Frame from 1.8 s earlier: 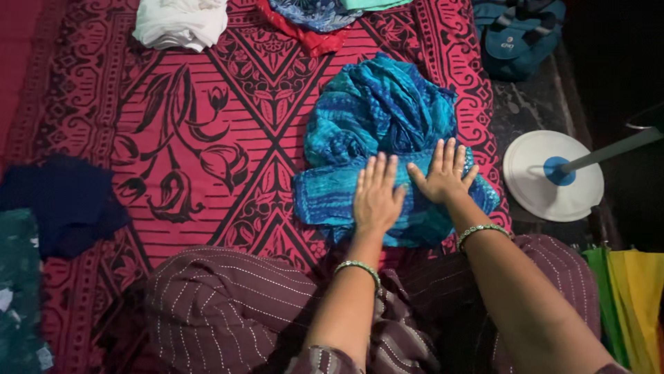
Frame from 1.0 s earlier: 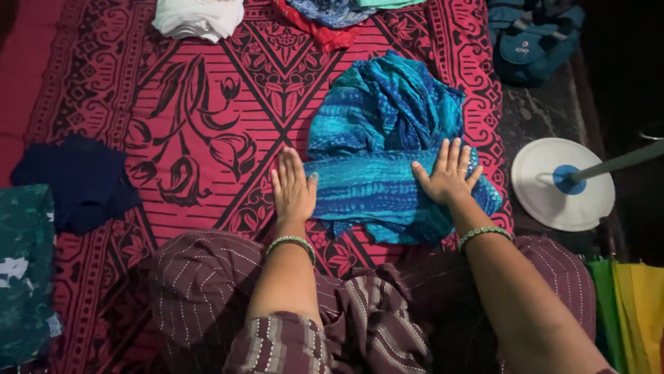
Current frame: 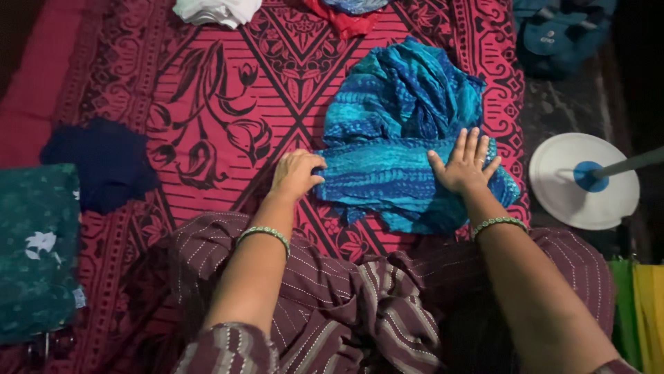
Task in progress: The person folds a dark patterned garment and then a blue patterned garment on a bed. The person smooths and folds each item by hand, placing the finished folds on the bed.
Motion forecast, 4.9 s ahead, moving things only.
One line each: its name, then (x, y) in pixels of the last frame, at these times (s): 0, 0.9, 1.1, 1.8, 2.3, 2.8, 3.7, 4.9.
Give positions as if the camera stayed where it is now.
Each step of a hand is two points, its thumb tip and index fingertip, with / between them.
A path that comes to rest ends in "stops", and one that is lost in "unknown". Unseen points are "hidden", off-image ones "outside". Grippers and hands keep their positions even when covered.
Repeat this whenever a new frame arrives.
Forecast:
left hand: (322, 180)/(324, 165) (312, 163)/(307, 165) (322, 174)/(314, 177) (330, 176)/(325, 176) (319, 155)/(318, 169) (335, 172)/(336, 159) (330, 178)/(332, 165) (319, 192)/(322, 144)

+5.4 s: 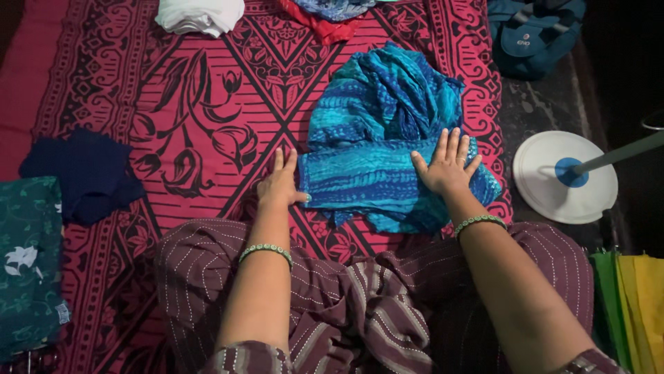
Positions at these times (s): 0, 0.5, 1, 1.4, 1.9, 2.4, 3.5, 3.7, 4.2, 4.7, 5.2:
blue and turquoise patterned garment: (389, 138) (382, 135) (382, 135) (382, 135) (382, 135) (382, 135) (384, 140) (396, 143) (396, 140) (454, 134) (500, 144)
left hand: (306, 202)/(291, 146) (401, 173)/(399, 154) (348, 172)/(329, 149) (337, 174)/(316, 152) (335, 177)/(314, 151) (338, 175)/(315, 153) (321, 162)/(307, 157) (371, 165)/(370, 146) (484, 176)/(509, 120) (441, 193)/(448, 172) (535, 210)/(545, 201)
right hand: (413, 154)/(448, 130) (411, 153)/(447, 129) (409, 153)/(446, 128) (400, 150)/(444, 123) (336, 190)/(345, 155) (393, 158)/(419, 135) (439, 176)/(444, 142) (435, 194)/(444, 137) (465, 166)/(462, 143) outside outside

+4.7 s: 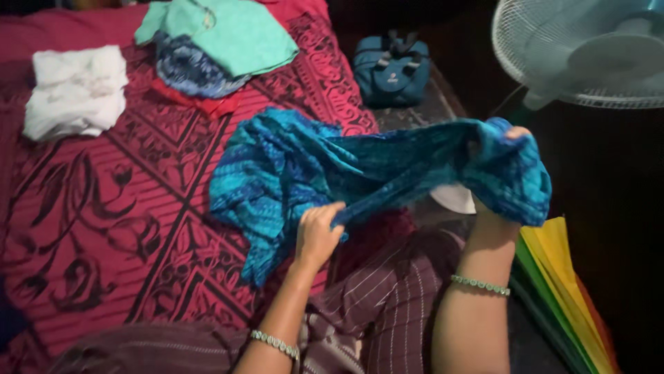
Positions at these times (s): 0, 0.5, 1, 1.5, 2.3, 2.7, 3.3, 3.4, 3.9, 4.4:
blue and turquoise patterned garment: (332, 175) (367, 175) (370, 201) (406, 196) (389, 193) (377, 205) (333, 175) (330, 167) (356, 163) (368, 171)
left hand: (343, 225)/(343, 206) (411, 222)/(417, 212) (418, 189)/(432, 158) (402, 194)/(405, 184) (361, 189)/(366, 177) (374, 200)/(380, 198) (427, 155)/(429, 148) (429, 148)/(431, 141) (410, 195)/(403, 187) (399, 190)/(397, 185)
right hand: (499, 140)/(490, 127) (558, 145)/(559, 131) (597, 169)/(619, 160) (571, 162)/(605, 156) (547, 154)/(594, 150) (554, 161)/(549, 159) (445, 145)/(436, 143) (442, 151)/(436, 144) (450, 132)/(459, 121) (482, 134)/(482, 125)

